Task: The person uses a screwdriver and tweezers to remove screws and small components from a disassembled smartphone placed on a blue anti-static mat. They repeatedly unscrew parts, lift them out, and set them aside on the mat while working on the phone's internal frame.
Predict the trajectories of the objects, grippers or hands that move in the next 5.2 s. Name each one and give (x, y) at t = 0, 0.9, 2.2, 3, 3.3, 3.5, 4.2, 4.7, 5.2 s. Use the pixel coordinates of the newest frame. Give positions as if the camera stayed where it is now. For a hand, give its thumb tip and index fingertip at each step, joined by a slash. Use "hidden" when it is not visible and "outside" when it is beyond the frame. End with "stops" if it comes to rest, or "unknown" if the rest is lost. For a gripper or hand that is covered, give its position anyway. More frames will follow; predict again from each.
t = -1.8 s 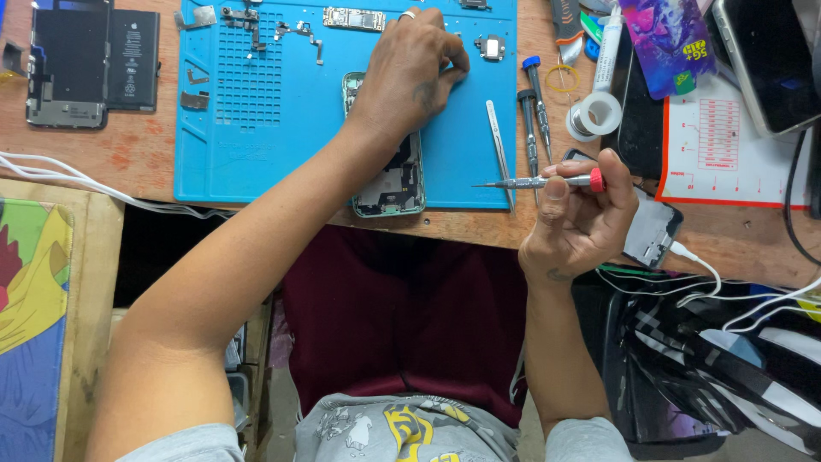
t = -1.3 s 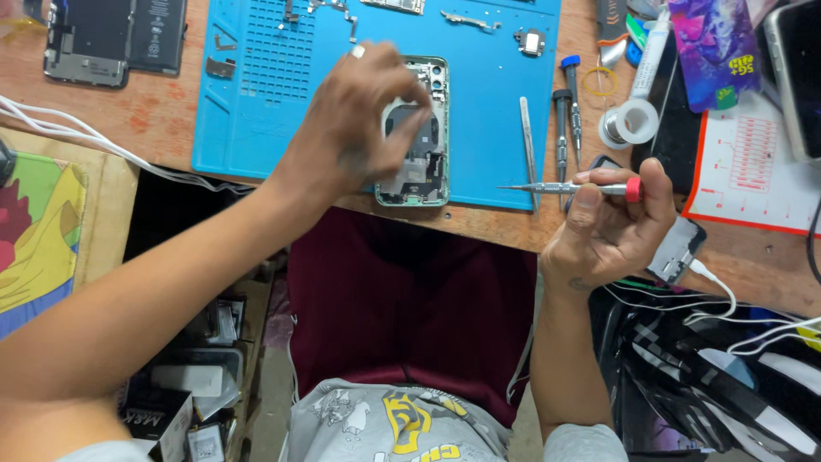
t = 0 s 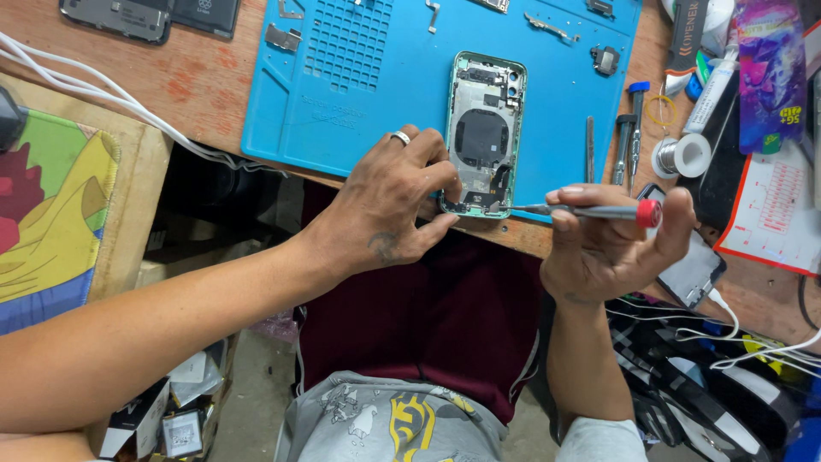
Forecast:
red-capped screwdriver: (588, 210) (538, 165) (566, 211) (589, 191) (645, 182) (618, 176) (583, 169) stops
metal tweezers: (590, 154) (590, 154) (590, 154) (590, 154) (590, 154) (590, 154) (586, 157) (553, 230) (543, 239)
right hand: (563, 210)/(682, 195) (527, 188)/(619, 148) (524, 190)/(617, 150) (583, 180)/(677, 151) (641, 184)/(687, 139) (615, 182)/(646, 138) (585, 183)/(605, 153) (532, 226)/(563, 220) (522, 233)/(544, 227)

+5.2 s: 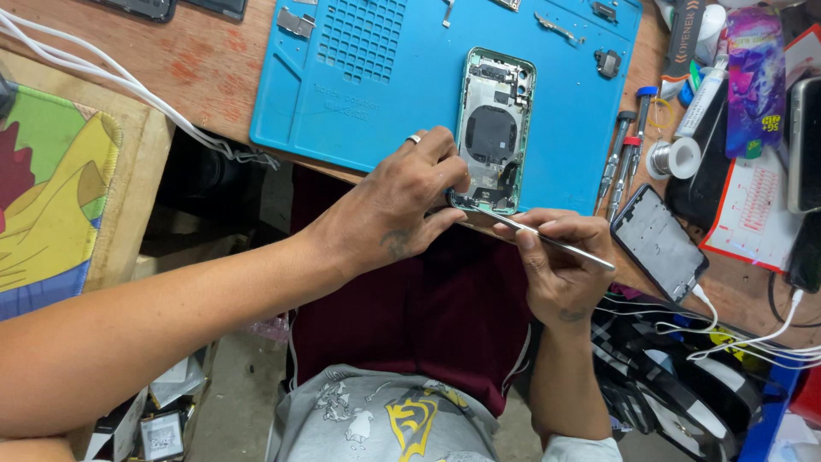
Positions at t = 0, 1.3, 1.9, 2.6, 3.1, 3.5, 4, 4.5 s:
grey-capped screwdriver: (613, 157) (613, 157) (613, 157) (613, 157) (613, 157) (653, 142) (585, 217) (533, 214)
metal tweezers: (544, 237) (540, 247) (608, 228) (570, 163) stops
left hand: (459, 220)/(457, 190) (464, 203)/(456, 190) (473, 195)/(450, 194) (476, 191)/(462, 184) (476, 195)/(464, 191) (469, 194)/(458, 191) (433, 198)/(465, 190) (446, 200)/(466, 190)
right hand: (525, 231)/(547, 225) (525, 248)/(541, 244) (597, 201)/(634, 174) (610, 186)/(623, 177) (613, 161)/(630, 167) (651, 152)/(649, 164) (562, 214)/(696, 195) (515, 213)/(592, 191)

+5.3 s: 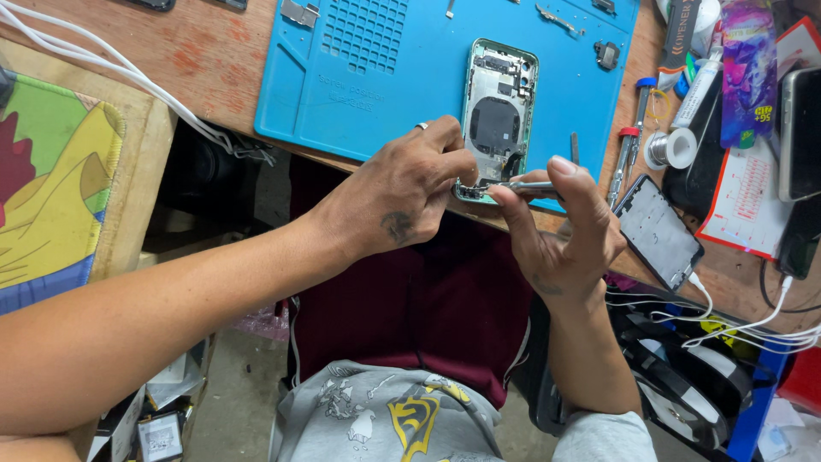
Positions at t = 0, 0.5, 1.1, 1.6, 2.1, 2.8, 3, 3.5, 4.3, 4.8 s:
grey-capped screwdriver: (526, 187) (524, 191) (518, 195) (518, 197) (522, 199) (541, 194) (551, 195) (568, 192) (705, 228) (718, 228)
left hand: (438, 188)/(462, 181) (440, 188)/(462, 181) (436, 185)/(458, 182) (438, 185)/(461, 180) (437, 186)/(460, 181) (451, 196)/(458, 183) (461, 201)/(456, 182) (473, 197)/(460, 184) (590, 119)/(588, 111) (591, 71)/(591, 73)
right hand: (494, 194)/(557, 163) (491, 190)/(549, 165) (504, 202)/(554, 172) (502, 204)/(560, 175) (518, 196)/(573, 163) (549, 200)/(608, 167) (561, 200)/(633, 164) (571, 197)/(643, 171) (644, 214)/(704, 205) (644, 211)/(701, 203)

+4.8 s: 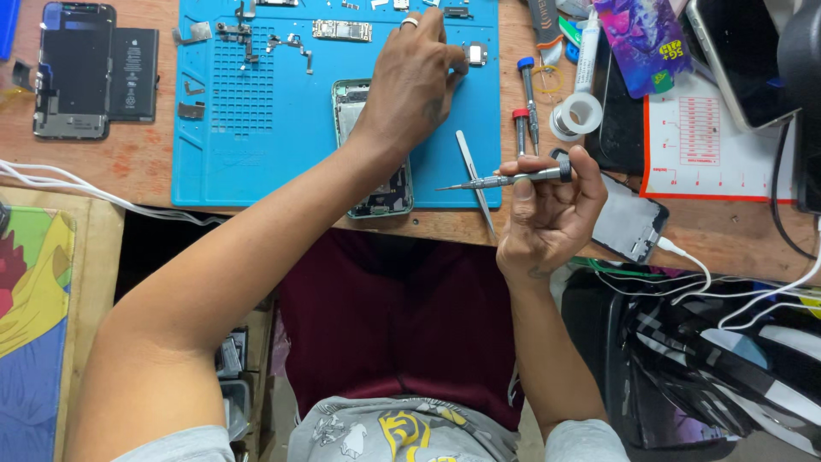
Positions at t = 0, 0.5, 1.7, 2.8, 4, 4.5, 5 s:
green phone housing: (375, 154) (375, 154) (375, 154) (375, 154) (334, 99) (346, 104) (348, 110)
grey-capped screwdriver: (511, 180) (508, 181) (469, 140) (405, 114) (282, 161) stops
metal tweezers: (475, 180) (475, 180) (475, 180) (475, 180) (475, 180) (461, 160) (463, 187)
left hand: (456, 72)/(457, 74) (448, 73)/(462, 76) (332, 207)/(324, 193) (321, 187)/(309, 149) (295, 141)/(235, 75) (294, 146)/(264, 107) (302, 155)/(279, 136)
right hand: (524, 181)/(571, 157) (520, 183)/(572, 157) (548, 135)/(592, 95) (500, 127)/(514, 95) (432, 180)/(449, 136) (450, 174)/(459, 144) (498, 149)/(510, 125)

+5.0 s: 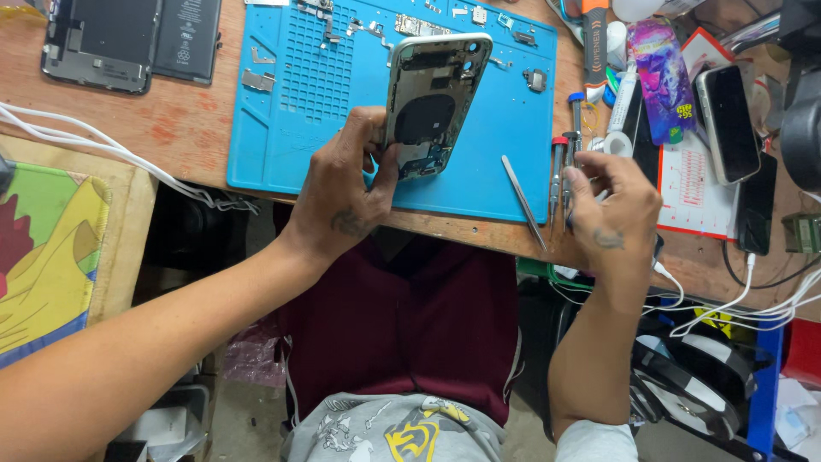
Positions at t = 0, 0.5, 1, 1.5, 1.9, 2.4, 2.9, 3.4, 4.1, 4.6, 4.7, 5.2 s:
red-capped screwdriver: (555, 180) (546, 158) (571, 160) (400, 177) (380, 165) (379, 158) (374, 138) (370, 143) (342, 146) (353, 156) (363, 156) (382, 158)
right hand: (566, 173)/(579, 155) (546, 175)/(571, 155) (593, 153)/(596, 152) (470, 166)/(526, 124) (453, 159)/(493, 118) (451, 153)/(490, 109) (426, 145)/(463, 81) (435, 143)/(465, 92) (444, 146)/(468, 97) (437, 161)/(470, 104) (442, 160)/(475, 106) (463, 155)/(506, 111)

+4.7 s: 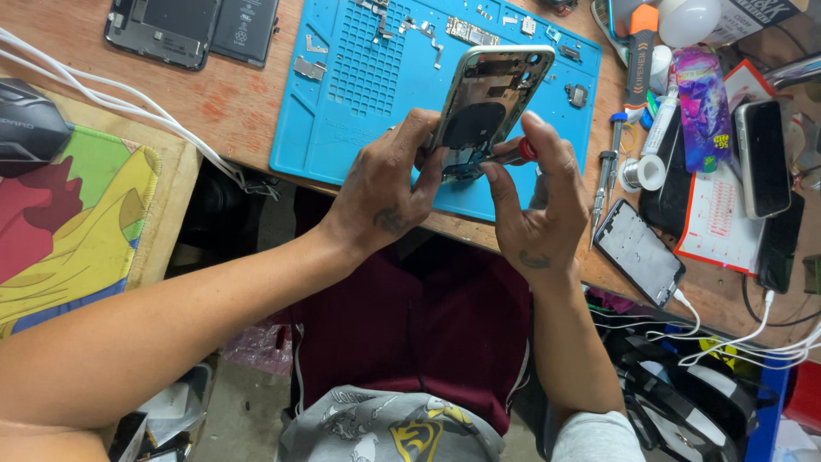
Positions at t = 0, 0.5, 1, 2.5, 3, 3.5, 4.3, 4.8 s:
red-capped screwdriver: (505, 155) (520, 157) (518, 158) (520, 148) stops
right hand: (484, 167)/(530, 118) (505, 164)/(557, 126) (501, 167)/(554, 127) (498, 155)/(554, 104) (487, 157)/(544, 103) (490, 157)/(548, 104) (485, 159)/(541, 103) (500, 155)/(556, 107)

